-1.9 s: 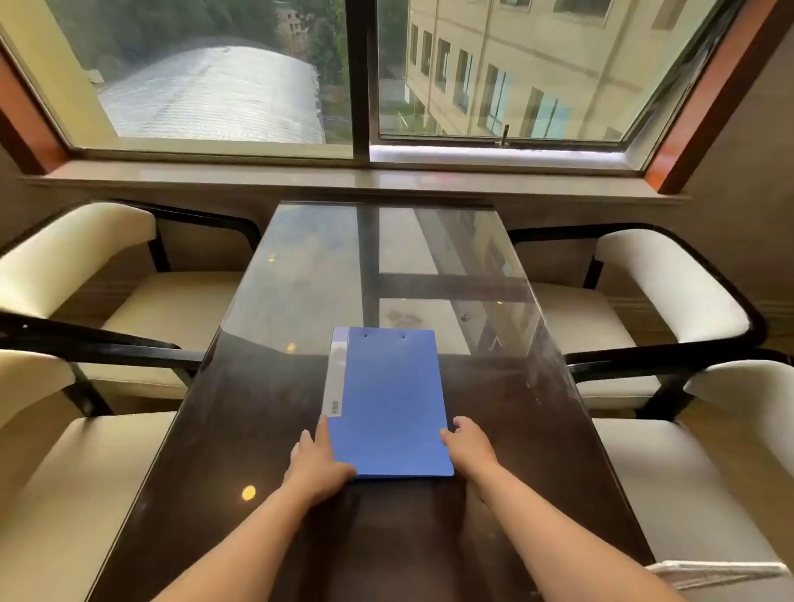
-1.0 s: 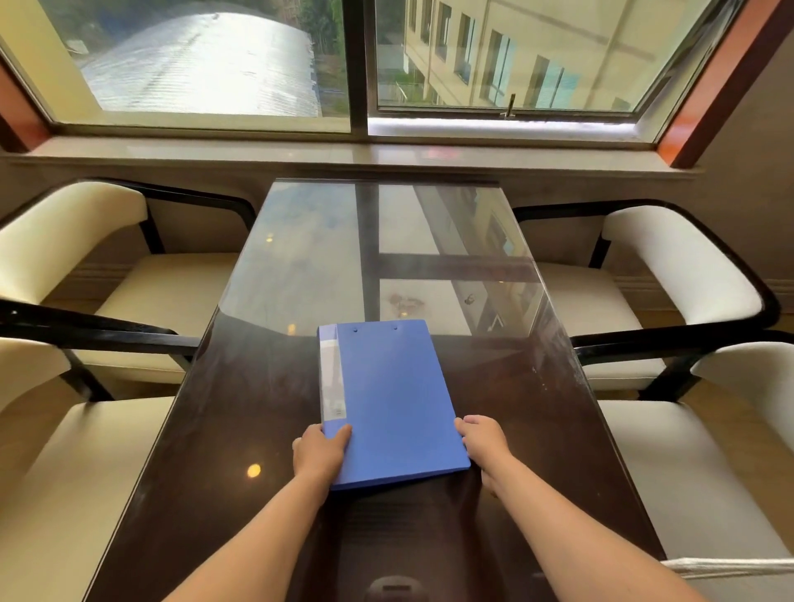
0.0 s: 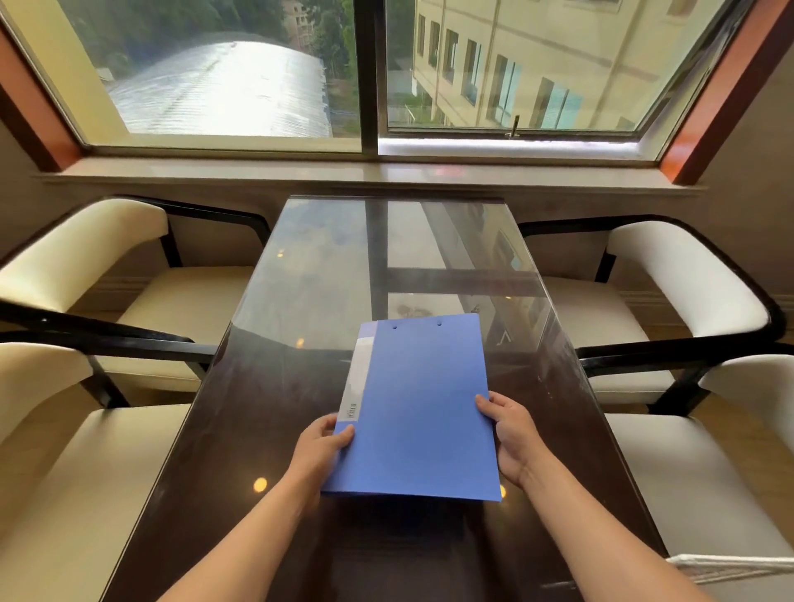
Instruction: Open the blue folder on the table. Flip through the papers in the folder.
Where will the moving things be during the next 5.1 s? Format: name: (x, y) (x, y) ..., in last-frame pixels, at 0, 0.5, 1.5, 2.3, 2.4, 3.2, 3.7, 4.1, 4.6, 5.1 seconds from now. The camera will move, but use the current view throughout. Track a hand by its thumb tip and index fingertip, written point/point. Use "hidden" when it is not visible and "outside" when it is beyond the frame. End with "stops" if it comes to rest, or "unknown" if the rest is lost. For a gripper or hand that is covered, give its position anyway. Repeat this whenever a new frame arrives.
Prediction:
blue folder: (418, 406) (429, 397) (411, 406) (400, 390) (395, 394) (344, 385) (345, 355) (339, 362) (335, 367) (308, 363)
clipped stack of menu papers: hidden hidden hidden (410, 409) (409, 406) (428, 393) (433, 357) (430, 352) (427, 359) (396, 346)
left hand: (353, 431)/(349, 421) (398, 487)/(369, 395) (362, 459)/(356, 421) (322, 417)/(332, 393) (317, 411)/(330, 392) (280, 404)/(297, 398) (303, 400)/(333, 399) (343, 431)/(365, 431) (341, 430)/(357, 418) (323, 421)/(339, 409)
right hand: (476, 400)/(460, 400) (482, 392)/(469, 392) (483, 376)/(446, 385) (449, 406)/(453, 385) (452, 405)/(457, 381) (474, 397)/(477, 373) (480, 378)/(484, 341) (476, 374)/(477, 332) (473, 369)/(468, 344) (467, 396)/(463, 354)

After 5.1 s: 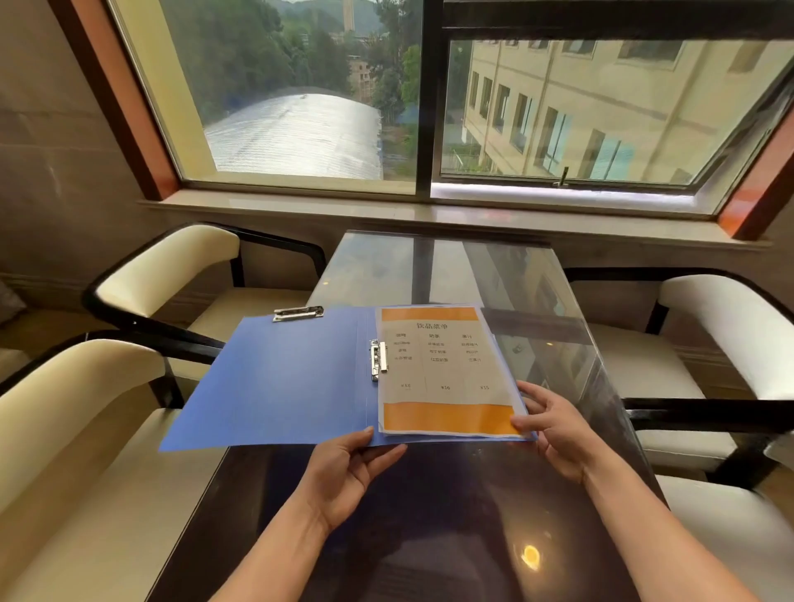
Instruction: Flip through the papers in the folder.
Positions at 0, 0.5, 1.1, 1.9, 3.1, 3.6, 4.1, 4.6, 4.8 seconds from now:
blue folder: (362, 377) (372, 410) (360, 393) (379, 367) (371, 367) (381, 372) (373, 370) stops
clipped stack of menu papers: (443, 370) (449, 394) (447, 387) (466, 381) (461, 383) (468, 380) (459, 385) stops
left hand: (373, 431)/(387, 422) (379, 440)/(385, 426) (382, 441)/(382, 416) (364, 424)/(365, 408) (363, 438)/(384, 441) (368, 439)/(378, 434) (358, 438)/(376, 440) stops
right hand: (508, 425)/(505, 386) (508, 423)/(509, 397) (515, 403)/(509, 410) (506, 396)/(516, 370) (505, 367)/(527, 321) (511, 349)/(540, 324) (520, 346)/(519, 354) (515, 339)/(531, 322) (515, 344)/(515, 342)

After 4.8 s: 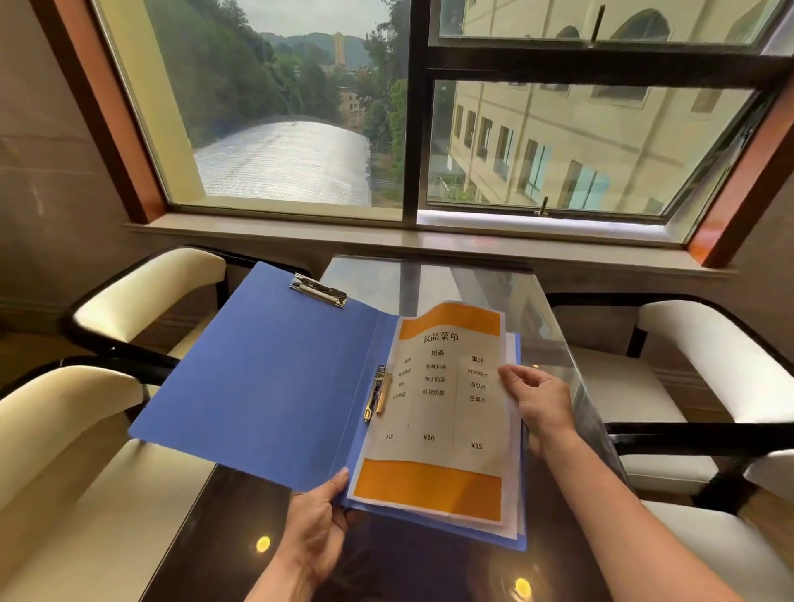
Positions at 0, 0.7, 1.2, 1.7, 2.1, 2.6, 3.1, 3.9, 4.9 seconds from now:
blue folder: (357, 401) (350, 410) (350, 414) (332, 412) (348, 418) (353, 414) (351, 408) (330, 404) (336, 414)
clipped stack of menu papers: (440, 412) (432, 419) (423, 412) (422, 418) (426, 429) (413, 408) (411, 404) (382, 384) (391, 384)
left hand: (340, 473)/(358, 474) (342, 480)/(359, 479) (342, 483)/(363, 482) (326, 484)/(343, 482) (346, 490)/(365, 486) (364, 493)/(372, 466) (390, 488)/(381, 447) (357, 465)/(373, 461) (361, 456)/(376, 449)
right hand: (499, 372)/(499, 370) (455, 369)/(445, 381) (431, 354)/(450, 340) (462, 383)/(475, 382) (447, 337)/(384, 342) (309, 433)/(302, 412) (348, 435)/(324, 413) (453, 481)/(467, 417) (416, 453)/(442, 396)

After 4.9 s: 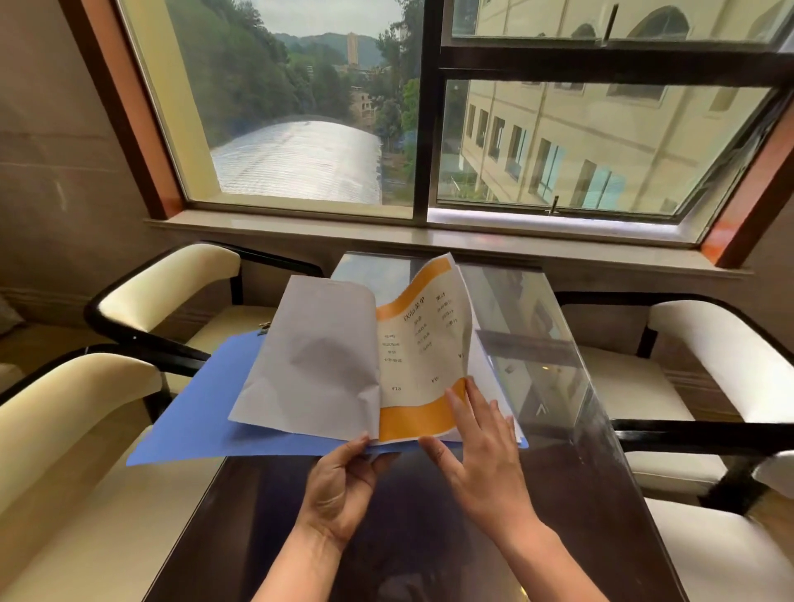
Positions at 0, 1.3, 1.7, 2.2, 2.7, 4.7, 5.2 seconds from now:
blue folder: (347, 397) (347, 393) (349, 395) (366, 403) (355, 389) hidden hidden
clipped stack of menu papers: (399, 369) (382, 372) (393, 394) (403, 403) (389, 379) (408, 393) (410, 408)
left hand: (370, 437)/(384, 430) (355, 431)/(368, 414) (372, 433)/(391, 406) (378, 431)/(397, 414) (372, 434)/(384, 418) unknown
right hand: (423, 433)/(448, 381) (356, 404)/(379, 345) (342, 418)/(378, 379) (350, 418)/(366, 386) (385, 416)/(395, 369) (251, 458)/(281, 384) (265, 466)/(267, 387)

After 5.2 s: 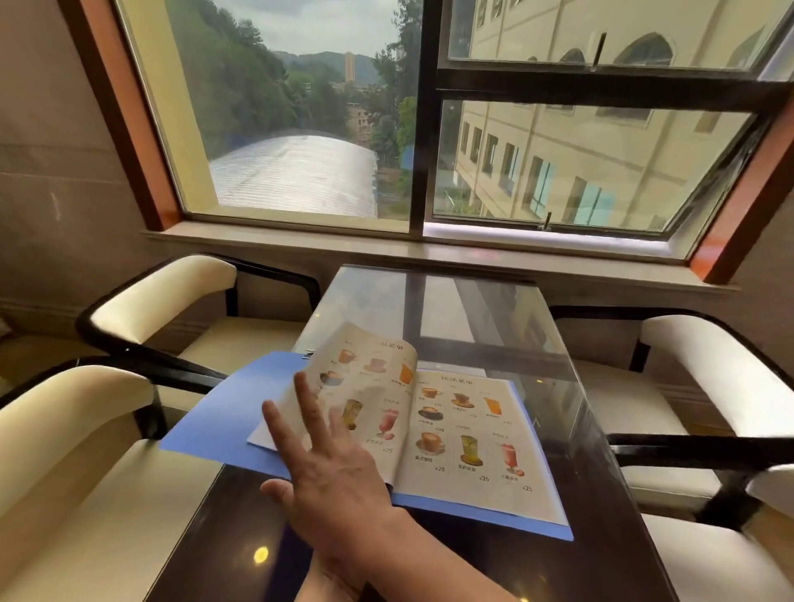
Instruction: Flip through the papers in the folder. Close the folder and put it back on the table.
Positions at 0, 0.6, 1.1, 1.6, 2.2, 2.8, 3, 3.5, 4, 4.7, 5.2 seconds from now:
blue folder: hidden (373, 417) (368, 425) (364, 428) (367, 457) (369, 511) (366, 514) (366, 519) (365, 523) (374, 507) (408, 495)
clipped stack of menu papers: (409, 422) (405, 412) (390, 417) (385, 417) (393, 455) (395, 510) (396, 512) (397, 520) (396, 518) (403, 509) (424, 500)
right hand: (262, 482)/(266, 401) (357, 409)/(377, 369) (415, 440)/(427, 400) (481, 442)/(483, 435) (488, 475)/(488, 460) (483, 524)/(489, 517) (486, 523)/(494, 521) (497, 547)/(501, 524) (490, 550)/(499, 537) (498, 553)/(503, 539) (481, 571)/(503, 543)

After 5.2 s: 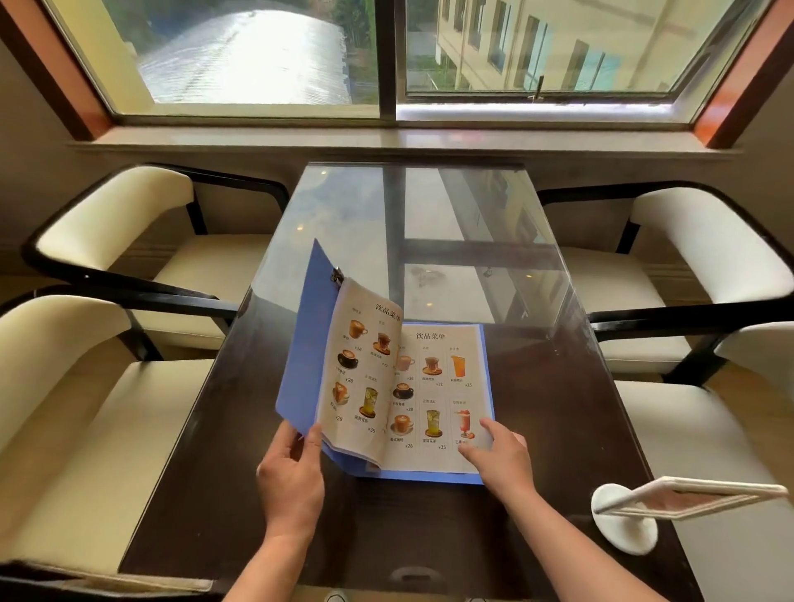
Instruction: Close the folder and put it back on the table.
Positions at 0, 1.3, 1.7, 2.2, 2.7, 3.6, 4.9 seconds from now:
blue folder: (382, 385) (432, 394) (435, 397) (433, 398) (438, 403) (435, 414) (458, 447)
left hand: (316, 425)/(316, 419) (445, 455)/(449, 430) (449, 480)/(442, 449) (380, 424)/(355, 391) (388, 427)/(382, 403) (392, 455)/(383, 414) (395, 491)/(400, 456)
right hand: (460, 441)/(482, 417) (509, 406)/(485, 421) (502, 404)/(482, 416) (502, 416)/(506, 406) (495, 418)/(487, 416) (502, 452)/(512, 440) (552, 499)/(548, 484)

